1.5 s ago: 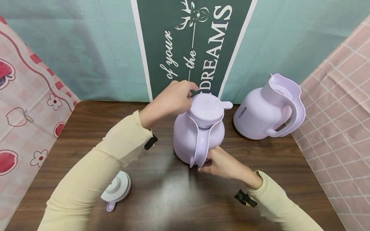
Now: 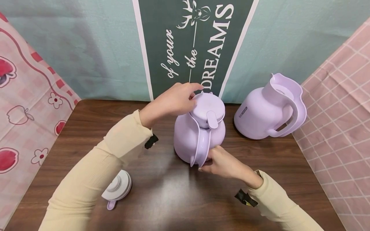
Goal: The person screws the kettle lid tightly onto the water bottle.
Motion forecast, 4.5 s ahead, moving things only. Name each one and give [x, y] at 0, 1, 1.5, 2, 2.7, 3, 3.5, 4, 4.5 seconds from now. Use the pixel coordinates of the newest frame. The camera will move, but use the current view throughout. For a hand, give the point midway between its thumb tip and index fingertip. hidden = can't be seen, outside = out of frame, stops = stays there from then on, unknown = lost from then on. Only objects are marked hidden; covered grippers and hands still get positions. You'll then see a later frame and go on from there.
left hand: [202, 92] [201, 94] [195, 96] [199, 90] [197, 86] [194, 90] [197, 94] [202, 89] [202, 90]
right hand: [203, 169] [203, 170] [203, 170] [202, 163] stops

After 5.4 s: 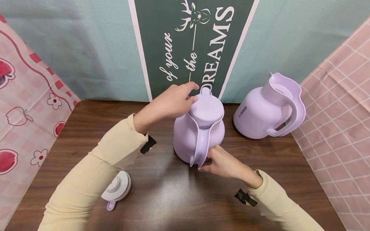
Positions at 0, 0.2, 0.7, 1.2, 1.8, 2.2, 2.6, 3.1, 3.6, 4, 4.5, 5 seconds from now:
left hand: [202, 92] [202, 92] [198, 99] [201, 95] [201, 98] [203, 99] [203, 98] [202, 98] [201, 101] [202, 100] [202, 101] [204, 108]

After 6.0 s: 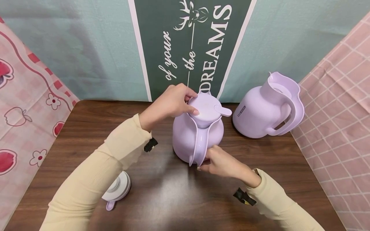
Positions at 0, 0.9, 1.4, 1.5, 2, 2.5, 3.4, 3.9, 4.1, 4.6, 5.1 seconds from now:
left hand: [201, 105] [201, 103] [201, 104] [200, 105] [197, 110] [199, 111] [201, 104] stops

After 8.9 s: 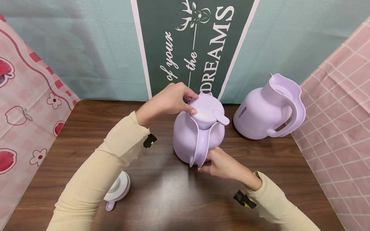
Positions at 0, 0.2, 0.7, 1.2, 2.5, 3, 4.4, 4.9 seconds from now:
lilac thermos kettle with handle: [199, 135] [199, 135] [198, 135] [199, 135] [199, 134] [199, 134] [190, 130] [181, 125]
lilac screw lid with thumb lever: [206, 110] [207, 110] [206, 110] [206, 110] [206, 109] [206, 109] [196, 104] [184, 98]
left hand: [201, 105] [199, 105] [183, 104] [175, 126] [183, 141] [183, 142] [176, 138] [167, 133]
right hand: [202, 170] [202, 170] [203, 170] [203, 170] [202, 170] [204, 170] [201, 162] [193, 157]

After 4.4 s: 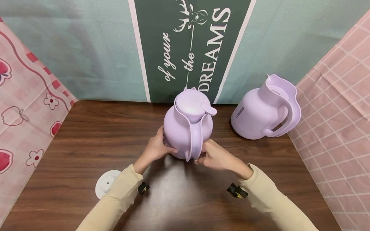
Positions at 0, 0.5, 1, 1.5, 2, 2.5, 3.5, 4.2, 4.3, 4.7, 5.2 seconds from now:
lilac thermos kettle with handle: [188, 130] [179, 125] [168, 120] [163, 118] [158, 115] [156, 113] stops
lilac screw lid with thumb lever: [193, 104] [182, 99] [169, 94] [162, 91] [157, 88] [154, 86] [151, 84] stops
left hand: [174, 138] [165, 133] [155, 129] [150, 126] [145, 124] [143, 122] [141, 119] [140, 119] [140, 119] [140, 120] [139, 128]
right hand: [198, 161] [190, 156] [181, 150] [174, 147] [169, 143] [164, 140] [158, 138] stops

